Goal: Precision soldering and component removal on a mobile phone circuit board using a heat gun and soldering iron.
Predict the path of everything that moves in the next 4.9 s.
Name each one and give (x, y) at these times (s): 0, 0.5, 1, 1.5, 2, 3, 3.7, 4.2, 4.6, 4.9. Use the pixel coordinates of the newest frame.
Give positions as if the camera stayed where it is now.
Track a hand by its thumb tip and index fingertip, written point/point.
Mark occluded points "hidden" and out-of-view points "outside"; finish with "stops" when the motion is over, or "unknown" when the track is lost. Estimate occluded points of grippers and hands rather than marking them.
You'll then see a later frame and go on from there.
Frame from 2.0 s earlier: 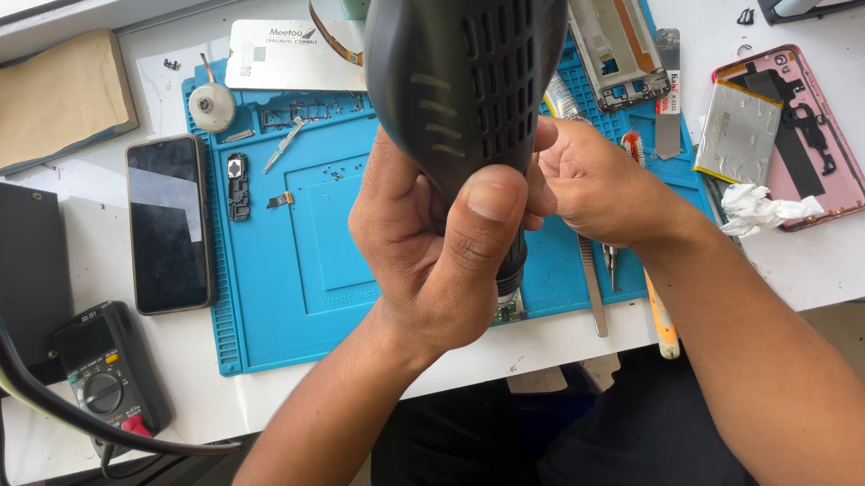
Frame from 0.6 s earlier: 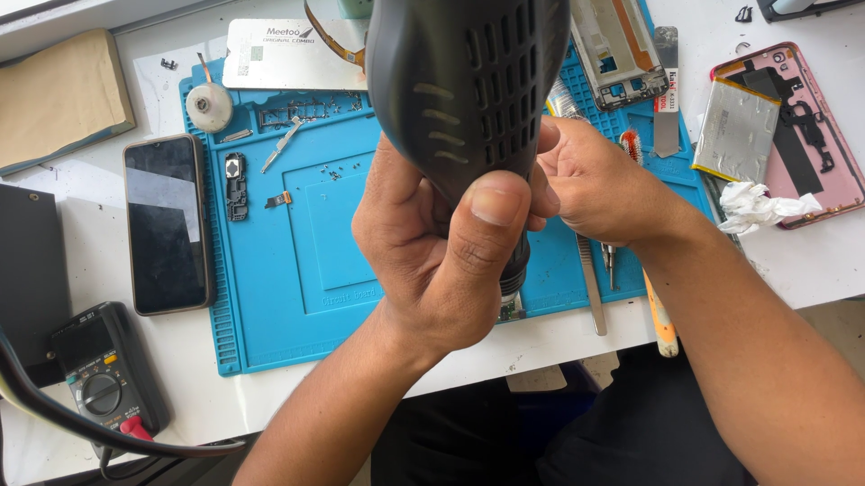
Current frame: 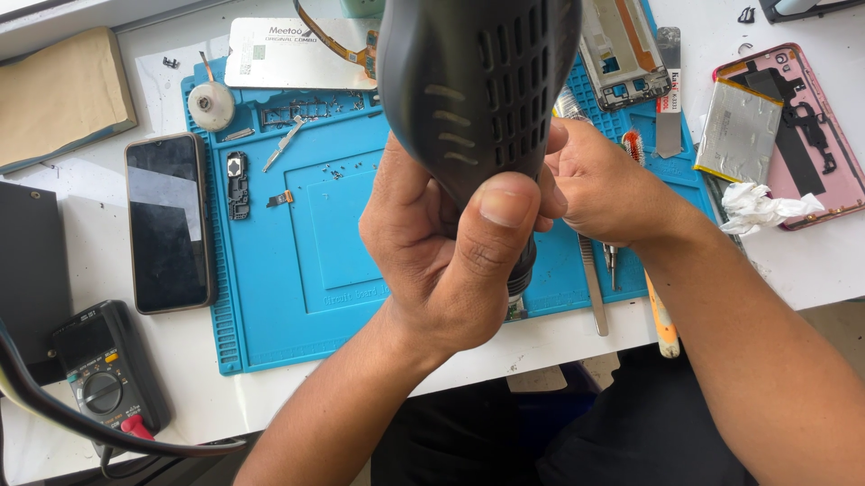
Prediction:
black hot air gun: (480, 119) (474, 118) (467, 111) (468, 116) stops
left hand: (505, 195)/(507, 168) (503, 193)/(504, 161) (497, 185)/(498, 139) (502, 190)/(511, 141) (505, 195)/(509, 146) (496, 192)/(498, 145) (494, 196)/(496, 148) (499, 192)/(495, 147) (500, 194)/(498, 152) (502, 194)/(503, 147)
right hand: (531, 197)/(541, 194) (508, 189)/(532, 196) (510, 194)/(490, 177) (509, 190)/(511, 186) (518, 191)/(523, 188) (515, 185)/(528, 199) (519, 180)/(529, 201) (515, 188)/(501, 183) (514, 183)/(523, 196) (521, 183)/(520, 194)

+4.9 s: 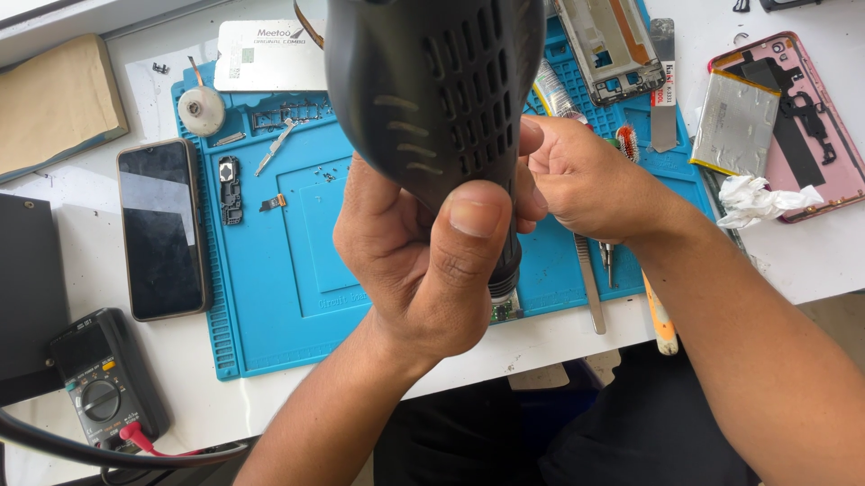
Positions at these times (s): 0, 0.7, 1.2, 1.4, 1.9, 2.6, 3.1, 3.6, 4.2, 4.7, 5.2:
black hot air gun: (442, 124) (449, 127) (448, 127) (444, 126) (441, 127) (452, 130) (460, 127) (471, 134) (462, 139) (445, 128) (441, 128)
left hand: (479, 199)/(484, 149) (485, 208)/(483, 159) (482, 209)/(486, 155) (482, 204)/(489, 146) (480, 204)/(482, 148) (483, 212)/(484, 166) (493, 209)/(486, 166) (504, 225)/(498, 181) (496, 225)/(496, 180) (483, 213)/(477, 162) (477, 216)/(479, 167)
right hand: (513, 182)/(512, 193) (505, 183)/(520, 202) (503, 187)/(523, 198) (511, 185)/(512, 193) (508, 185)/(499, 189) (512, 193)/(511, 192) (519, 190)/(521, 197) (505, 189)/(541, 192) (512, 200)/(550, 197) (515, 196)/(495, 188) (523, 197)/(501, 191)

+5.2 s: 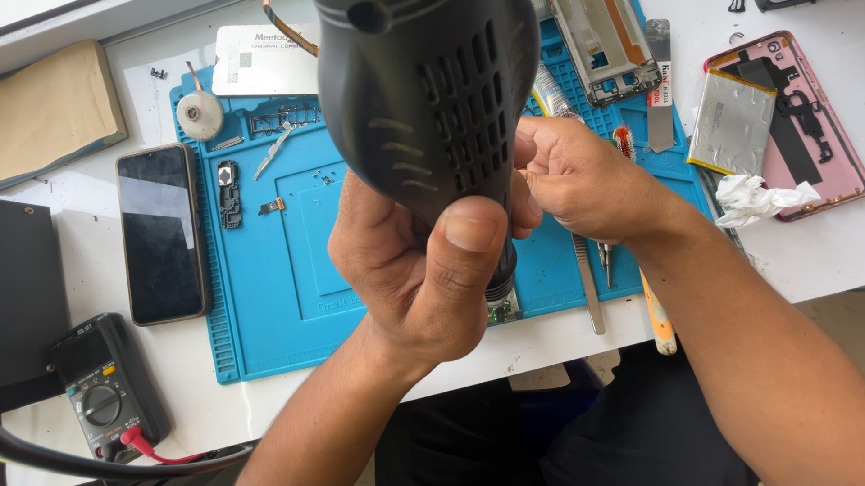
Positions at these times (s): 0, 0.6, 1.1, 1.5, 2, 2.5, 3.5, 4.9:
right hand: (521, 198)/(499, 192) (517, 196)/(498, 196) (505, 199)/(529, 208) (512, 198)/(508, 200) (505, 199)/(508, 198) (518, 199)/(503, 196) (510, 204)/(521, 210) (514, 200)/(507, 195)

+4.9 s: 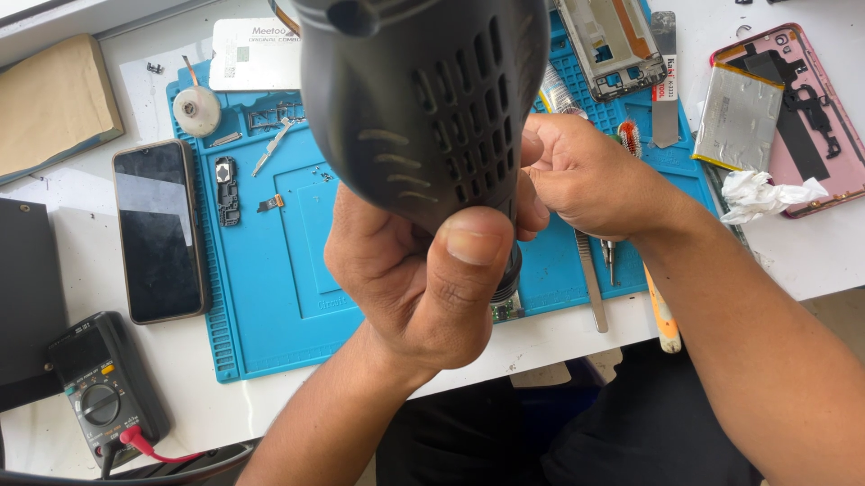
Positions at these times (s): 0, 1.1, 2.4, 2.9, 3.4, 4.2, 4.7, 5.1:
black hot air gun: (431, 138) (429, 139) (439, 136) (435, 135) (395, 129) (340, 152) (306, 180) (314, 188)
metal tweezers: hidden hidden hidden hidden (514, 172) (529, 183) stops
left hand: (476, 226)/(470, 178) (474, 230)/(466, 177) (484, 226)/(474, 175) (478, 227)/(474, 174) (449, 221)/(475, 161) (374, 232)/(318, 87) (313, 277)/(294, 83) (344, 270)/(261, 71)
right hand: (517, 196)/(510, 191) (523, 200)/(508, 196) (518, 200)/(523, 209) (505, 189)/(504, 185) (506, 165)/(488, 155) (523, 170)/(528, 148) stops

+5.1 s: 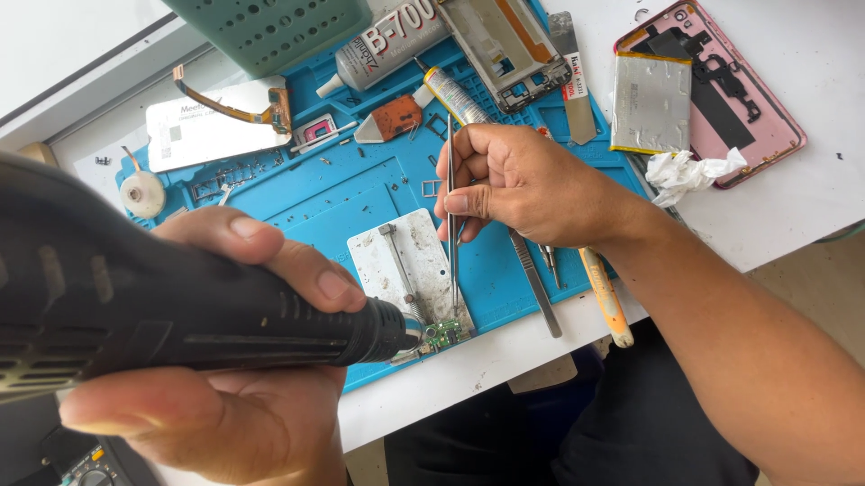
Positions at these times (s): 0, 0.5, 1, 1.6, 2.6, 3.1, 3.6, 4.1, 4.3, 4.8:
black hot air gun: (142, 304) (142, 332) outside outside outside outside outside outside stops
metal tweezers: (451, 213) (454, 213) (461, 196) (571, 176) (644, 148) (654, 158) (717, 186) (793, 163) (737, 181) (594, 147)
left hand: (94, 412)/(109, 191) (62, 451)/(31, 214) outside outside outside outside outside (165, 319)/(122, 313) (320, 224)/(276, 194) (354, 230)/(315, 188)
right hand: (440, 203)/(441, 182) (443, 204)/(444, 184) (449, 192)/(453, 176) (582, 181)/(591, 153) (687, 127)/(662, 113) (705, 138)/(670, 126) (751, 177)/(763, 169) (816, 148)/(819, 108) (735, 163)/(776, 129) (611, 181)/(615, 160)

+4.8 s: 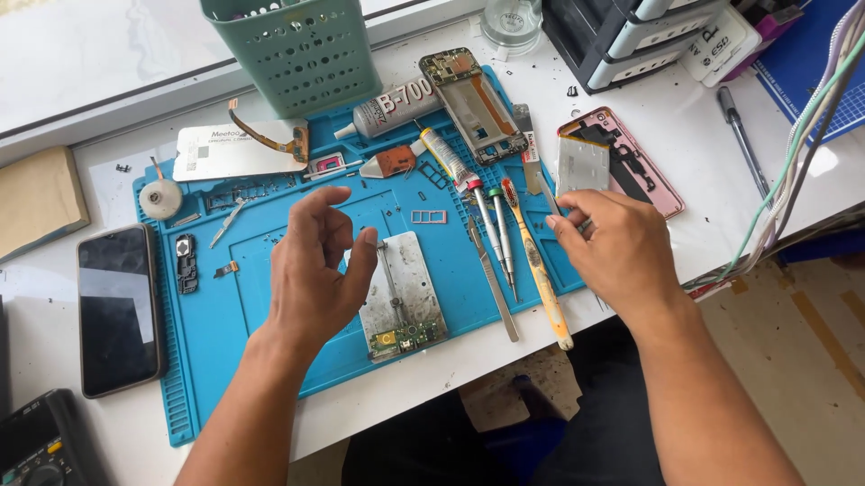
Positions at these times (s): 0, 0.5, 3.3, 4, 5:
metal tweezers: (546, 196) (557, 228) stops
green-handled soldering iron: hidden hidden hidden (560, 378) (541, 370)
left hand: (364, 233)/(342, 194) (378, 244)/(352, 198) (371, 273)/(401, 263) (369, 274)/(393, 267) (375, 268)/(381, 269)
right hand: (558, 219)/(561, 203) (652, 180)/(655, 170) unknown

